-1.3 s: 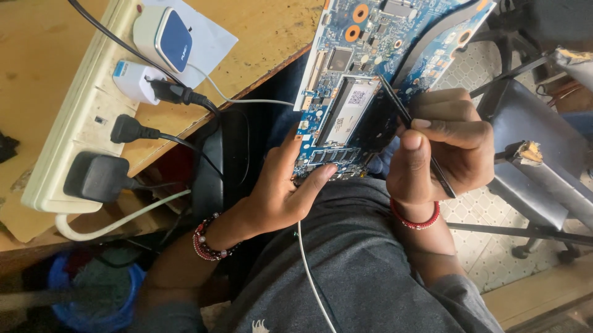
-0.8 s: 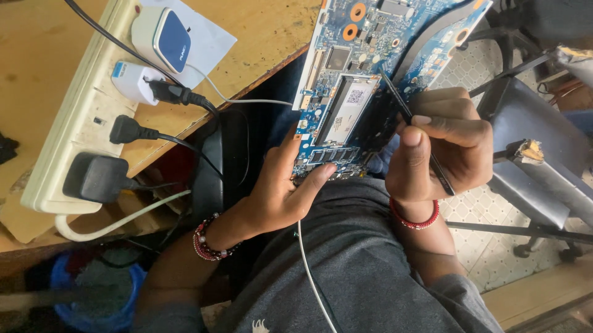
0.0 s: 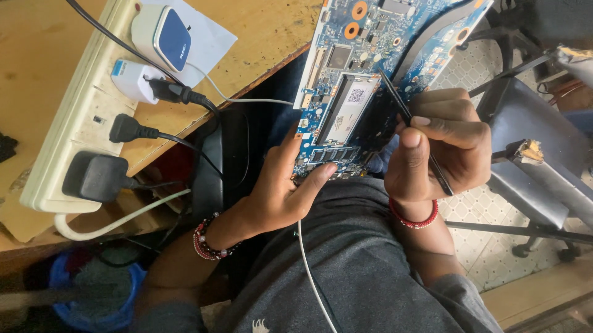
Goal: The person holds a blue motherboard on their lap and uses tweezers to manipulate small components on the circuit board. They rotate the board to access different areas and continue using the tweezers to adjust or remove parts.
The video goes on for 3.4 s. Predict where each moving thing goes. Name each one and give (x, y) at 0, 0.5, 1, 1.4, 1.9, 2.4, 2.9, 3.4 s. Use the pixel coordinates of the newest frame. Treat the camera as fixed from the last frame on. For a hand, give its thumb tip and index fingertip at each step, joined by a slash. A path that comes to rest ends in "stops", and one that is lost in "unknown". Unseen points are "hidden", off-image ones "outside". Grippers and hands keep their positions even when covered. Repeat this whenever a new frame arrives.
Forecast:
black tweezers: (417, 134) (415, 134) (413, 133) (412, 133) (411, 131) (410, 131) (408, 129) (408, 124)
right hand: (414, 127)/(425, 124) (412, 126)/(425, 124) (410, 127)/(423, 125) (406, 124)/(420, 122) (405, 125)/(420, 121) (405, 122)/(420, 121) (403, 121)/(420, 121) (403, 117)/(420, 117)

